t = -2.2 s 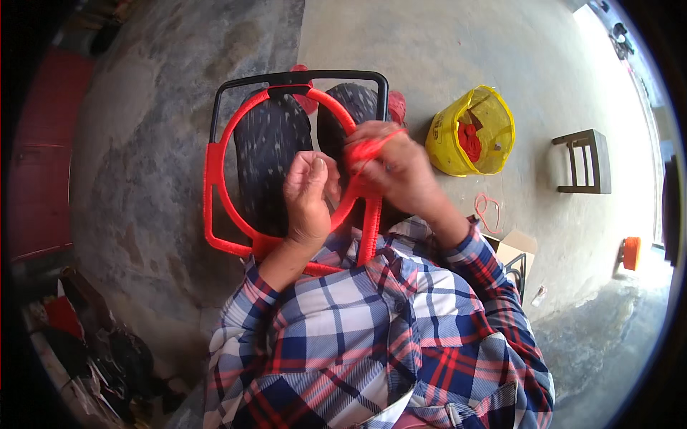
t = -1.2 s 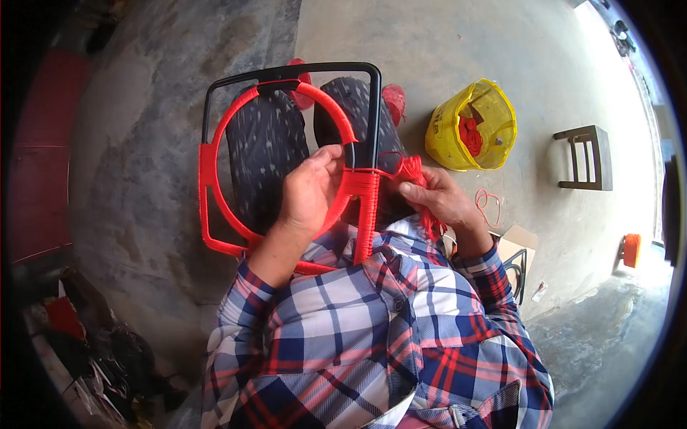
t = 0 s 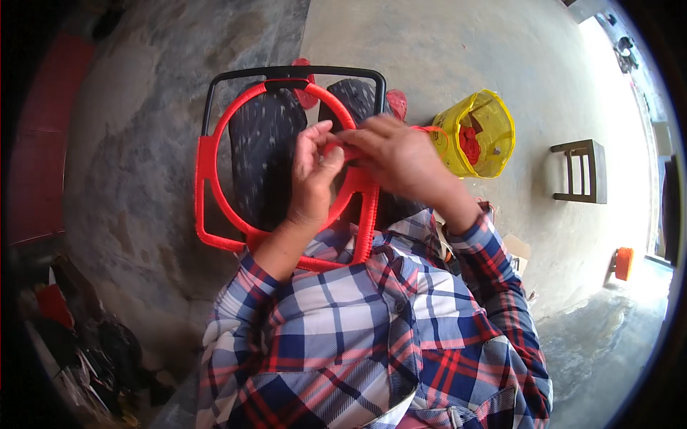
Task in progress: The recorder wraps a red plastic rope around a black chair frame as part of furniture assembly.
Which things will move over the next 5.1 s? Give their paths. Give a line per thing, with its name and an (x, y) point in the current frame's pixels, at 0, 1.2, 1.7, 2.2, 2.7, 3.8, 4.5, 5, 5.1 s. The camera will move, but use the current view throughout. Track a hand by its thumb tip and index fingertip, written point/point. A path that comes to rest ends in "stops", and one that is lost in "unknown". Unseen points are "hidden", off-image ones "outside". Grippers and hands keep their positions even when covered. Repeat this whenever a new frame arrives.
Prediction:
black chair frame partly wrapped in red: (288, 166) (289, 167) (293, 166) (293, 165) (293, 163) (290, 167) (296, 163) (302, 176) (303, 176)
bundle of red plastic rope: (343, 150) (454, 173) (427, 179) (402, 190) (392, 150) (424, 203) (401, 201) (402, 215) (402, 217)
left hand: (337, 149)/(335, 133) (350, 163)/(357, 153) (378, 178)/(356, 151) (340, 145)/(358, 149) (327, 147)/(340, 152) (344, 184)/(346, 183) (347, 188)/(369, 179) (358, 203)/(376, 195) (358, 203)/(378, 194)
right hand: (374, 154)/(360, 130) (451, 158)/(447, 146) (425, 177)/(412, 159) (389, 174)/(382, 150) (393, 171)/(386, 145) (411, 217)/(416, 216) (390, 188)/(387, 191) (388, 210)/(390, 214) (387, 213)/(390, 218)

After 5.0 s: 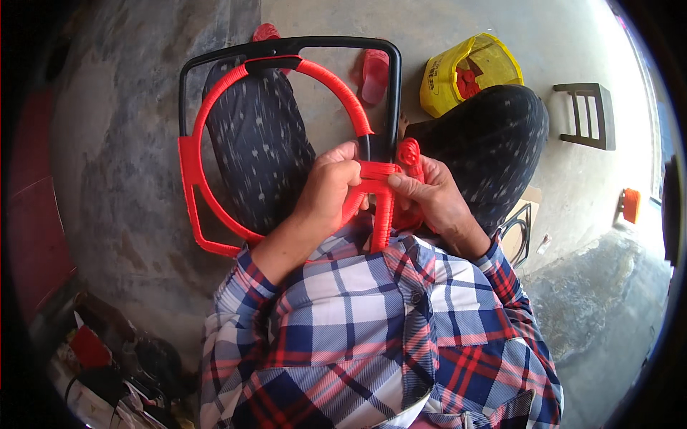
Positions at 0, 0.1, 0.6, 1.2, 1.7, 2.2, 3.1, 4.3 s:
bundle of red plastic rope: (409, 177) (409, 178) (404, 171) (405, 167) (398, 169) (420, 171) (347, 100) (502, 149)
left hand: (356, 168)/(376, 154) (356, 169)/(378, 153) (351, 169)/(370, 157) (350, 164)/(363, 166) (352, 151)/(363, 152) (357, 148)/(365, 157) (344, 147)/(349, 123) (351, 145)/(358, 131)
right hand: (392, 173)/(395, 175) (391, 177)/(396, 180) (390, 168)/(394, 177) (391, 159)/(391, 165) (386, 160)/(385, 171) (411, 168)/(414, 175) (400, 130)/(405, 110) (514, 123)/(506, 108)

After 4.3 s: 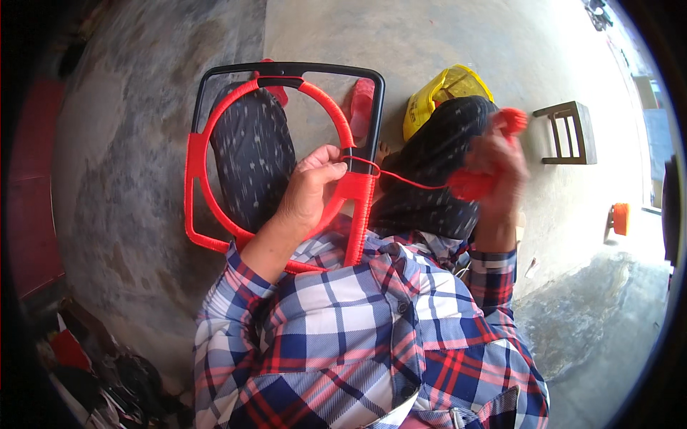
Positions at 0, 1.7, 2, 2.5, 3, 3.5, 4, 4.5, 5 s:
bundle of red plastic rope: (485, 166) (428, 214) (428, 214) (428, 214) (386, 208) (393, 202) (334, 146) (462, 159) (520, 171)
left hand: (344, 165)/(350, 153) (331, 143)/(345, 142) (322, 161)/(333, 152) (330, 140)/(341, 143) (335, 155)/(341, 155) (334, 148)/(345, 150) (340, 159)/(338, 154) (320, 139)/(341, 140) (330, 162)/(356, 146)
right hand: (495, 140)/(487, 127) (578, 177)/(562, 135) (648, 155)/(642, 112) (630, 207)/(622, 174) (394, 215)/(394, 201) (366, 178)/(369, 148) (359, 167)/(356, 146) (484, 160)/(469, 145) (541, 153)/(534, 146)

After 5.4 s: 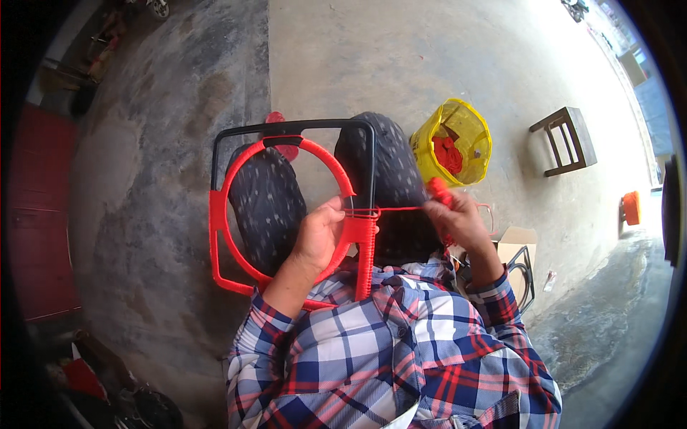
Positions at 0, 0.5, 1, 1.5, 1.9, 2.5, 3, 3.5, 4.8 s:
bundle of red plastic rope: (441, 206) (450, 224) (342, 204) (334, 185) (537, 214) (433, 215) (505, 191) (385, 219) (423, 206)
left hand: (340, 214)/(363, 200) (339, 214)/(358, 194) (330, 196)/(331, 181) (351, 214)/(356, 198) (343, 208)/(350, 194) (354, 214)/(358, 204) (330, 192)/(347, 190) (329, 200)/(337, 199) (339, 207)/(358, 195)
right hand: (428, 204)/(429, 206) (438, 222)/(443, 223) (358, 200)/(346, 181) (379, 215)/(384, 203) (547, 183)/(535, 170) (424, 211)/(420, 201) (514, 179)/(500, 168) (388, 204)/(387, 164) (404, 206)/(411, 211)

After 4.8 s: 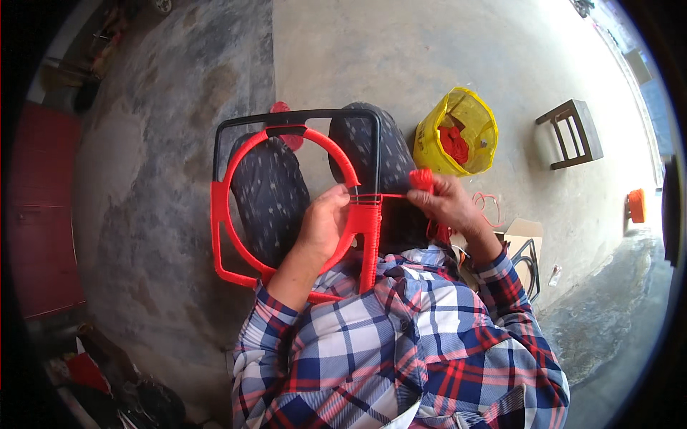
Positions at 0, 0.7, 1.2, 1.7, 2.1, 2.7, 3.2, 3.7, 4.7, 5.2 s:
bundle of red plastic rope: (428, 197) (367, 172) (329, 188) (511, 231) (399, 206) (567, 168) (401, 226) (345, 190) (435, 190) (441, 198)
left hand: (342, 198)/(362, 186) (336, 186)/(345, 173) (350, 207)/(356, 187) (348, 202)/(362, 188) (358, 203)/(356, 195) (342, 189)/(355, 189) (353, 199)/(359, 192) (331, 188)/(338, 197) (343, 197)/(361, 182) (347, 198)/(360, 179)
right hand: (409, 197)/(416, 202) (389, 181)/(377, 160) (381, 208)/(382, 193) (524, 197)/(508, 188) (388, 203)/(391, 194) (580, 155)/(571, 149) (386, 221)/(378, 185) (357, 198)/(351, 175) (416, 187)/(419, 190) (429, 184)/(433, 185)

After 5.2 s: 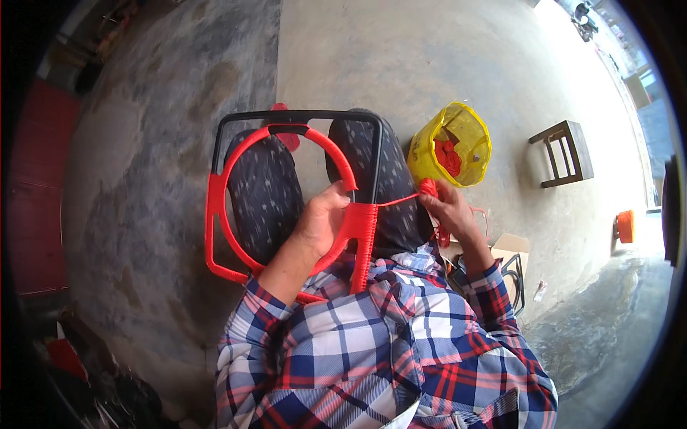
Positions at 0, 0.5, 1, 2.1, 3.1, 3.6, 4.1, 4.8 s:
bundle of red plastic rope: (434, 206) (361, 164) (414, 194) (550, 185) (360, 192) (446, 198) (403, 198) (442, 223)
left hand: (343, 199)/(357, 181) (336, 196)/(334, 178) (344, 204)/(352, 186) (333, 186)/(345, 187) (326, 189)/(330, 185) (327, 182)/(331, 172) (338, 197)/(357, 180) (341, 204)/(354, 189)
right hand: (423, 192)/(427, 192) (377, 177)/(382, 156) (429, 200)/(429, 193) (565, 164)/(558, 159) (376, 190)/(381, 135) (459, 184)/(456, 182) (401, 196)/(402, 199) (427, 220)/(432, 226)

